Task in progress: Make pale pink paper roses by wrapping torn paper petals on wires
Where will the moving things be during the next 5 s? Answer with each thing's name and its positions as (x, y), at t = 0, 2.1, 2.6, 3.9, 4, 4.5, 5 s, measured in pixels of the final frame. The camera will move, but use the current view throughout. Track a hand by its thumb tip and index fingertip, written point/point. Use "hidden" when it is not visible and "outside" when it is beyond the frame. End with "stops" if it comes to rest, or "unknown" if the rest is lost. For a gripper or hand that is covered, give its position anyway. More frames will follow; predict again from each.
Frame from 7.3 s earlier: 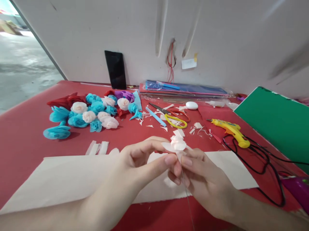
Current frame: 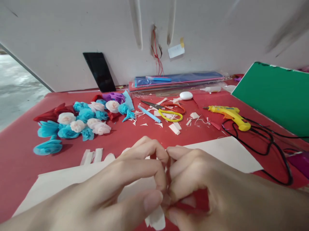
pale pink paper rose on wire: (156, 217) (160, 176) (159, 166) (153, 151) (153, 151) (154, 155) (157, 146)
left hand: (167, 193)/(159, 219) (167, 178)/(168, 171) (160, 170)/(165, 159) (159, 157)/(163, 156) (159, 157)/(161, 158) (164, 159)/(160, 168) (159, 151)/(158, 171)
right hand: (173, 202)/outside (168, 175)/(172, 181) (162, 181)/(203, 205) (155, 167)/(155, 186) (156, 167)/(163, 184) (165, 167)/(176, 189) (158, 162)/(162, 187)

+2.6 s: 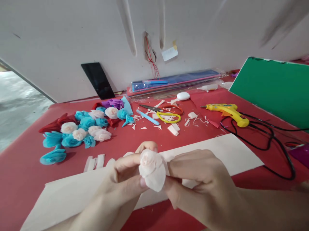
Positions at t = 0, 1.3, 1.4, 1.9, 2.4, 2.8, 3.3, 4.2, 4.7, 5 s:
pale pink paper rose on wire: (153, 169) (148, 154) (148, 154) (150, 158) (152, 149) (151, 151) (156, 155) (158, 157) (171, 166) (174, 173)
left hand: (152, 172)/(159, 162) (152, 160)/(155, 158) (153, 160)/(154, 161) (159, 162)/(155, 170) (154, 154)/(154, 173) (155, 156)/(158, 164) (158, 154)/(159, 170) (159, 161)/(163, 162) (161, 168)/(157, 176) (164, 176)/(156, 186)
right hand: (157, 182)/(196, 204) (151, 170)/(151, 188) (152, 170)/(159, 186) (161, 168)/(173, 189) (153, 164)/(157, 188) (152, 163)/(154, 186) (159, 166)/(167, 182) (155, 167)/(160, 183) (156, 171)/(183, 185) (150, 180)/(176, 189)

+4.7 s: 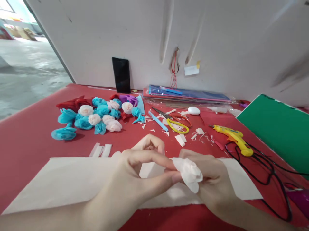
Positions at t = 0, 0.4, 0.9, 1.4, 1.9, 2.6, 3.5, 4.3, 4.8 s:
pale pink paper rose on wire: (190, 173) (194, 181) (193, 202) (182, 190) (178, 194) (175, 201) (172, 215) (177, 214) (180, 191)
left hand: (179, 173)/(179, 179) (184, 181)/(179, 188) (180, 168)/(181, 196) (167, 164)/(169, 181) (179, 173)/(176, 190) (174, 200)/(178, 206) (171, 209)/(168, 213) (176, 199)/(171, 210) (171, 149)/(180, 161)
right hand: (174, 174)/(196, 195) (170, 181)/(188, 197) (192, 178)/(178, 183) (183, 170)/(178, 175) (180, 178)/(177, 192) (180, 196)/(180, 215) (180, 209)/(174, 227) (177, 205)/(174, 221) (179, 180)/(171, 186)

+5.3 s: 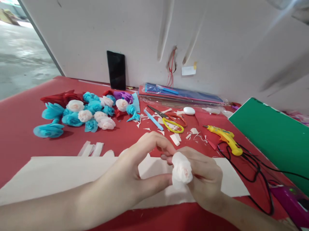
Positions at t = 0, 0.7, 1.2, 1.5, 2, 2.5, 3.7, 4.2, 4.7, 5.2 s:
pale pink paper rose on wire: (182, 169) (175, 168) (171, 165) (168, 164) (165, 160) (167, 156) (170, 156) (174, 155) (173, 152) (170, 154)
left hand: (172, 171)/(174, 160) (176, 172)/(176, 163) (171, 165)/(174, 163) (169, 165)/(178, 167) (165, 171)/(174, 151) (170, 164)/(170, 146) (171, 162)/(169, 183) (174, 161)/(173, 200) (176, 158)/(187, 200) (171, 158)/(173, 183)
right hand: (178, 171)/(164, 165) (179, 171)/(174, 183) (178, 171)/(171, 181) (177, 171)/(172, 175) (175, 172)/(171, 174) (175, 167)/(176, 196) (173, 163)/(170, 188) (174, 166)/(171, 193) (170, 162)/(172, 186) (165, 163)/(162, 174)

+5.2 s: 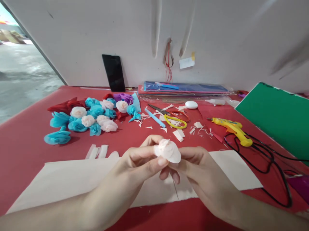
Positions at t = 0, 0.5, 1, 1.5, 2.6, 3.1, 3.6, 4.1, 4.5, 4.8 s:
pale pink paper rose on wire: (168, 151) (166, 150) (169, 149) (169, 148) (170, 152) (165, 150) (168, 153) (168, 150) (165, 148) (169, 141)
left hand: (170, 155)/(173, 180) (169, 157)/(163, 185) (171, 152)/(180, 187) (168, 152)/(175, 177) (168, 148)/(173, 163) (169, 155)/(169, 171) (170, 160)/(171, 173) (168, 155)/(166, 162) (167, 151)/(163, 162) (168, 154)/(173, 150)
right hand: (163, 160)/(161, 172) (165, 162)/(166, 189) (170, 160)/(168, 180) (165, 157)/(163, 171) (167, 164)/(163, 180) (167, 158)/(162, 165) (164, 166)/(163, 168) (170, 160)/(164, 165) (172, 155)/(167, 163) (176, 146)/(171, 157)

